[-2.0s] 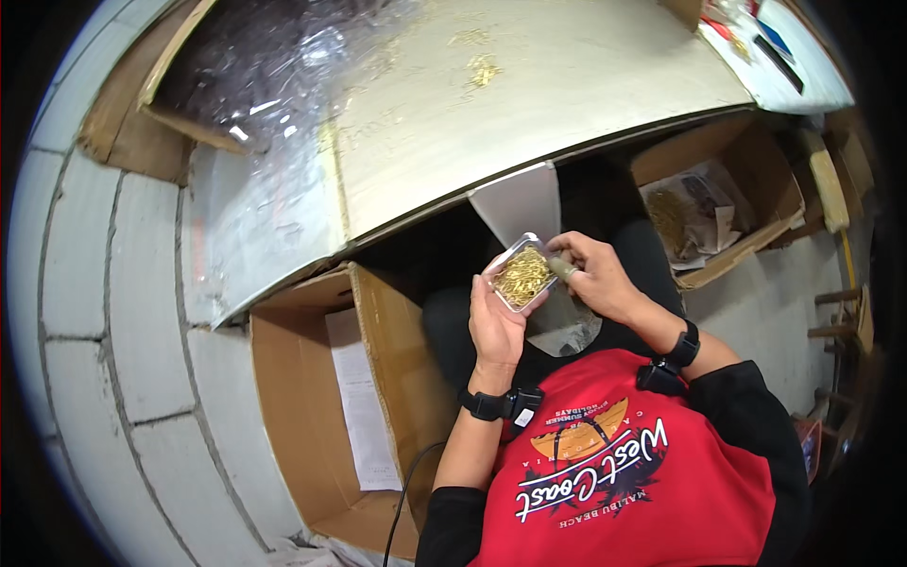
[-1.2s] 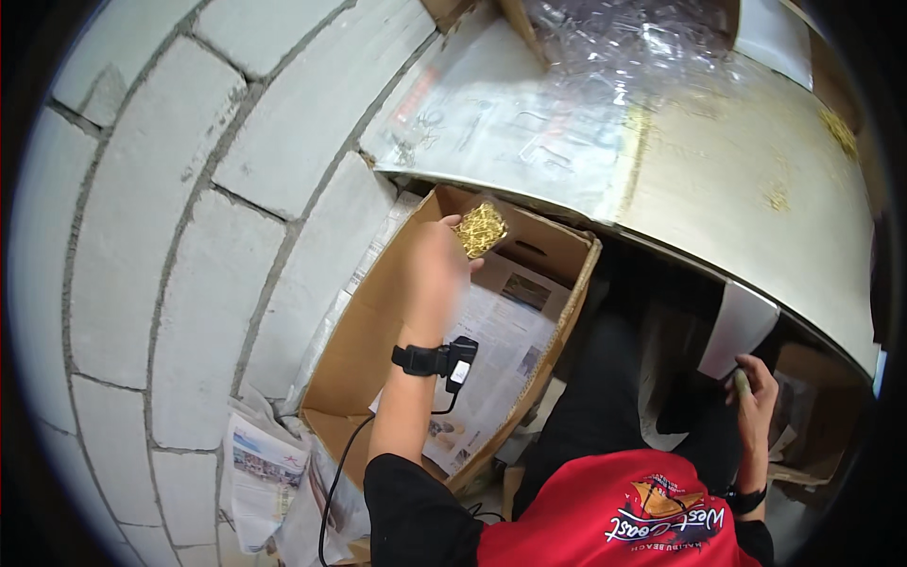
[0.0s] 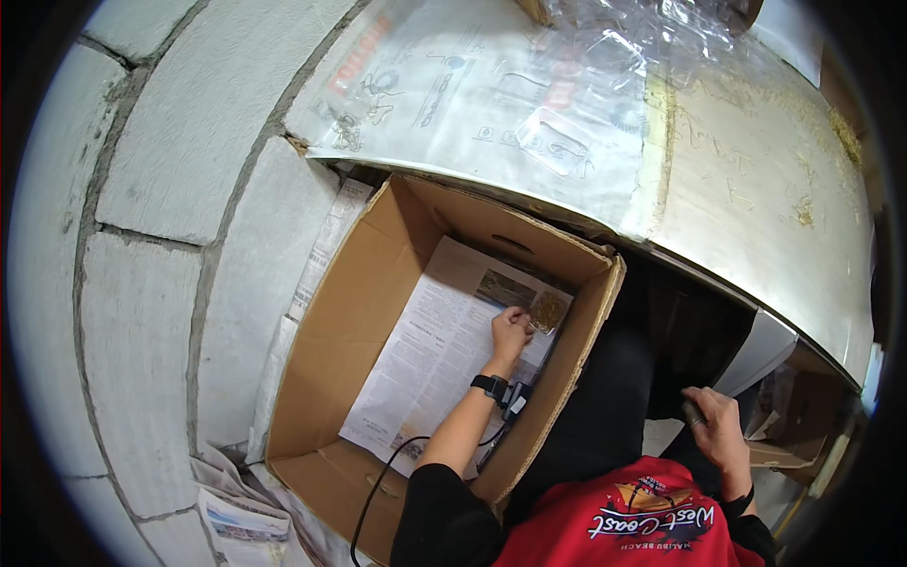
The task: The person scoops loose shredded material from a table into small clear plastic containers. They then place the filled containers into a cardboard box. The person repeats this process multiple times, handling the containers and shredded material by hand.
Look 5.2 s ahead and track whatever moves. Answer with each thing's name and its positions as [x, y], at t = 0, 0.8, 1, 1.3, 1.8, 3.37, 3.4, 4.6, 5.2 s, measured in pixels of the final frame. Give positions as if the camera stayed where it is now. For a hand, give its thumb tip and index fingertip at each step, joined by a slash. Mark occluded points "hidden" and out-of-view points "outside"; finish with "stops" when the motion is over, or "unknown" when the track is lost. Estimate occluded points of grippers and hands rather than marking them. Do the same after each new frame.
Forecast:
small clear plastic container: [556, 142] [556, 142] [556, 142] [554, 147] [552, 155] [668, 401] [671, 400] [643, 392] [660, 396]
bunch of loose gold pins: [804, 214] [804, 214] [804, 214] [804, 214] [783, 203] [740, 316] [740, 332] [651, 394] [666, 396]
left hand: [526, 314]/[528, 310] [536, 279]/[533, 270] [541, 275]/[542, 265] [492, 280]/[497, 269] [573, 155]/[560, 121] [683, 369]/[686, 371] [687, 366]/[691, 371] [650, 376]/[652, 376] [663, 362]/[668, 370]
right hand: [691, 410]/[689, 394] [691, 410]/[687, 393] [692, 415]/[690, 398] [720, 404]/[720, 385] [781, 155]/[792, 148] [752, 261]/[754, 228] [750, 273]/[754, 241] [847, 234]/[851, 226] [803, 292]/[806, 269]

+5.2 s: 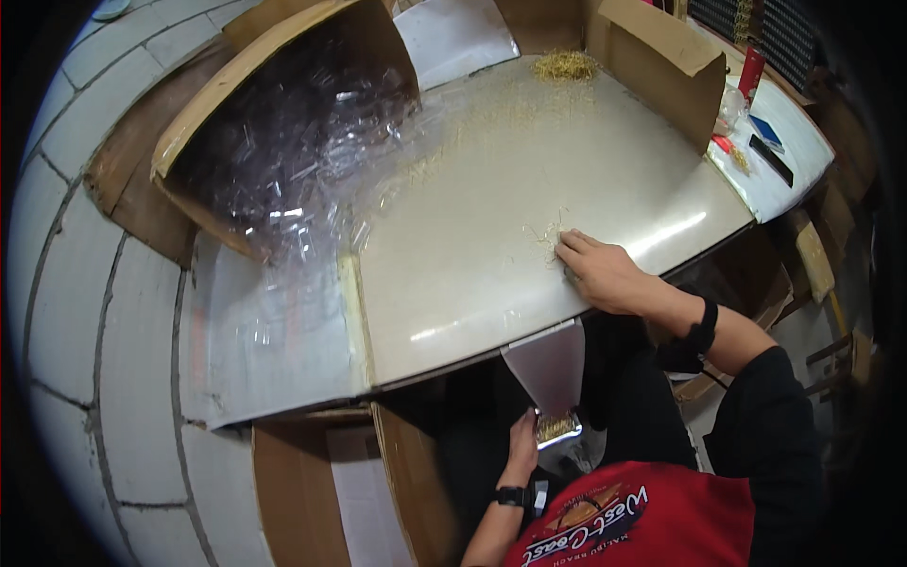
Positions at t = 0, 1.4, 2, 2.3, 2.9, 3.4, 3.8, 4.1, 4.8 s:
small clear plastic container: [557, 428] [549, 436] [518, 436] [364, 450] [397, 428] hidden hidden hidden hidden
small clear plastic container: hidden hidden hidden hidden hidden [288, 298] [288, 298] [288, 298] [445, 365]
bunch of loose gold pins: [557, 427] [549, 441] [520, 439] [364, 450] [396, 429] hidden hidden hidden hidden
bunch of loose gold pins: hidden hidden hidden hidden hidden [512, 110] [471, 147] [532, 212] [530, 263]
left hand: [530, 408]/[545, 408] [524, 412]/[547, 408] [484, 422]/[506, 412] [319, 442]/[346, 440] [378, 420]/[376, 422] [349, 455]/[348, 453] [270, 424]/[271, 421] [262, 329]/[249, 329] [410, 355]/[413, 332]
right hand: [574, 270]/[564, 249] [576, 450]/[556, 432] [594, 421]/[579, 401] [589, 412]/[562, 398] [612, 284]/[569, 266] [568, 116]/[573, 102] [481, 138]/[489, 117] [516, 214]/[500, 191] [530, 242]/[523, 214]

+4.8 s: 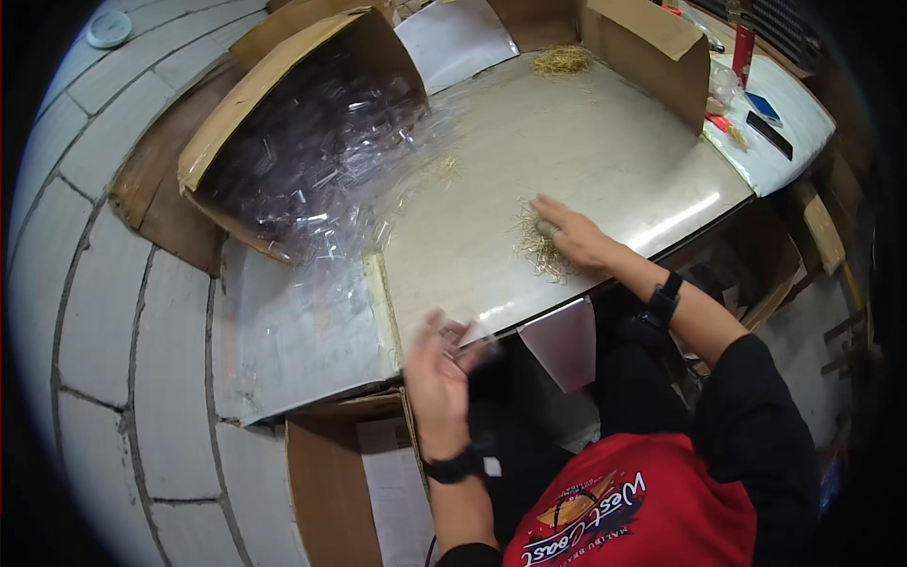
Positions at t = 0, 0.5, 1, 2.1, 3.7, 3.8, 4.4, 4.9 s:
small clear plastic container: [468, 344] [574, 398] [586, 393] [577, 391] [552, 411] stops
bunch of loose gold pins: [541, 247] [534, 292] [585, 391] [578, 394] [554, 416] [557, 418] stops
left hand: [436, 335]/[437, 315] [543, 379]/[561, 377] [562, 378]/[579, 375] [559, 380]/[566, 375] [531, 396]/[545, 389] [533, 396]/[546, 389] [534, 397]/[547, 389] [528, 400]/[545, 388]
right hand: [540, 228]/[533, 202] [531, 304]/[531, 271] [582, 336]/[565, 314] [547, 343]/[532, 320] [572, 420]/[554, 390] [573, 423]/[553, 397] [572, 423]/[551, 398] [576, 419]/[543, 399]

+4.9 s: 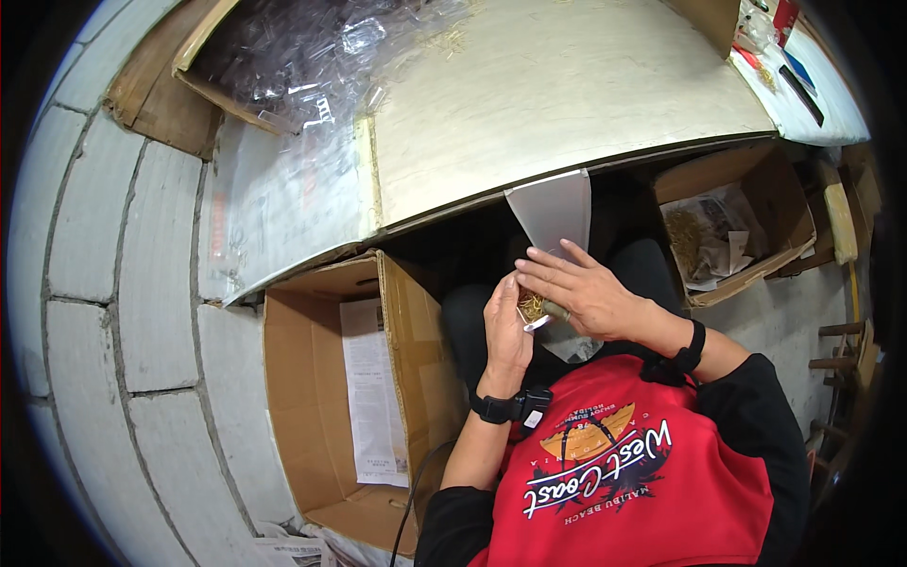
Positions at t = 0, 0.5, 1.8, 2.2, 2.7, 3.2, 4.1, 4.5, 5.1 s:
small clear plastic container: [533, 306] [536, 309] [397, 296] [338, 330] hidden hidden hidden hidden hidden
small clear plastic container: hidden hidden hidden hidden hidden hidden hidden [455, 137] [436, 141]
bunch of loose gold pins: [531, 306] [534, 309] [396, 298] [339, 333] hidden hidden hidden hidden hidden
bunch of loose gold pins: [448, 41] [448, 41] [448, 41] [448, 41] [448, 41] [448, 41] [413, 77] [476, 113] [490, 137]
left hand: [508, 279]/[527, 269] [506, 281]/[527, 268] [350, 294]/[376, 276] [320, 333]/[327, 331] [368, 324]/[370, 324] [339, 342]/[339, 342] [302, 270]/[308, 267] [374, 166]/[367, 151] [420, 155]/[407, 148]
right hand: [558, 309]/[523, 277] [538, 317]/[512, 276] [500, 284]/[459, 237] [541, 217]/[505, 185] [626, 153]/[584, 114] [547, 3]/outside [432, 92]/[423, 73] [490, 128]/[470, 108] [462, 119]/[457, 94]

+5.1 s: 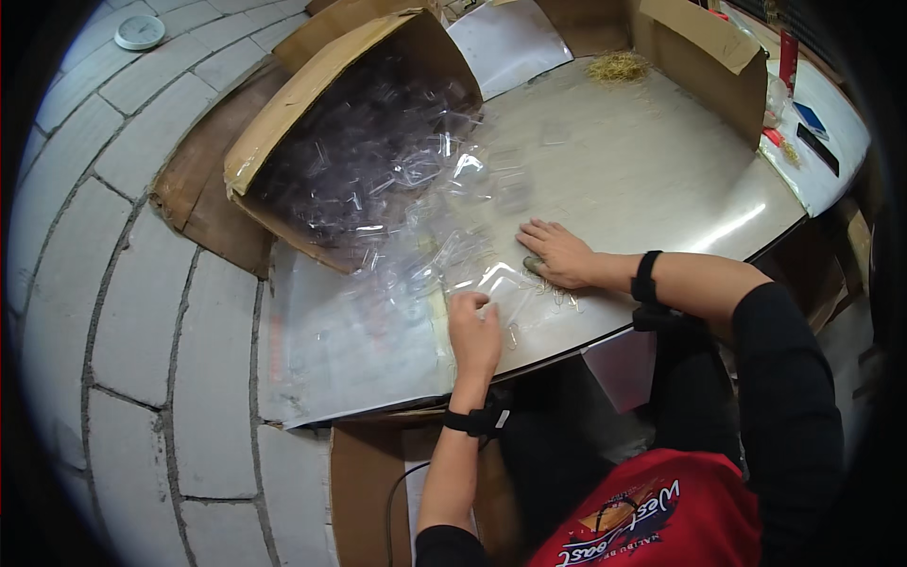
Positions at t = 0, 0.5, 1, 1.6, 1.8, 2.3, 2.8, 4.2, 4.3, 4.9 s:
small clear plastic container: [505, 291] [527, 407] [592, 426] [622, 428] [631, 419] [625, 420] [620, 432] [627, 414] [629, 413] [622, 439]
bunch of loose gold pins: [556, 283] [569, 306] [601, 283] [601, 307] [597, 344] [625, 421] [621, 433] [629, 414] [629, 413] [622, 440]
left hand: [492, 309]/[479, 301] [507, 405]/[498, 401] [575, 422]/[581, 411] [604, 404]/[616, 400] [603, 395]/[626, 392] [600, 401]/[621, 399] [604, 412]/[615, 412] [603, 393]/[620, 392] [602, 393]/[618, 387] [601, 417]/[621, 421]
right hand: [528, 264]/[520, 236] [534, 291]/[515, 268] [526, 338]/[507, 322] [569, 290]/[546, 268] [596, 342]/[580, 315] [660, 401]/[640, 386] [650, 193]/[642, 173] [583, 300]/[575, 276] [598, 341]/[586, 317] [661, 421]/[648, 408]

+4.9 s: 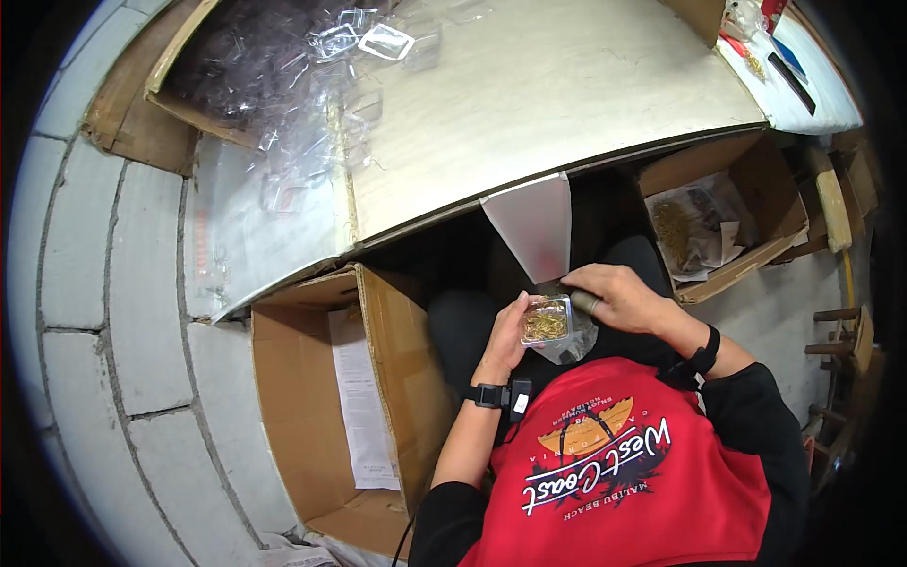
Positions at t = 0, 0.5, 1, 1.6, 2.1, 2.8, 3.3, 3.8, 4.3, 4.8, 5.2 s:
small clear plastic container: [546, 319] [528, 321] [524, 313] [514, 308] [474, 303] [395, 347] [437, 324] hidden hidden hidden hidden
bunch of loose gold pins: [546, 320] [526, 324] [525, 314] [514, 309] [472, 305] [396, 346] [440, 324] hidden hidden hidden hidden
left hand: [520, 292]/[543, 299] [495, 285]/[529, 282] [504, 293]/[518, 285] [479, 288]/[511, 279] [418, 280]/[458, 275] [383, 354]/[383, 349] [427, 336]/[424, 329] [341, 339]/[341, 332] [442, 243]/[436, 212] [449, 147]/[441, 115] [445, 160]/[443, 132]
right hand: [583, 299]/[568, 280] [548, 324]/[522, 308] [561, 309]/[532, 295] [554, 328]/[521, 298] [572, 280]/[551, 246] [594, 157]/[574, 120] [590, 153]/[573, 128] [560, 169]/[550, 143] [538, 173]/[543, 157] [563, 149]/[549, 146] outside

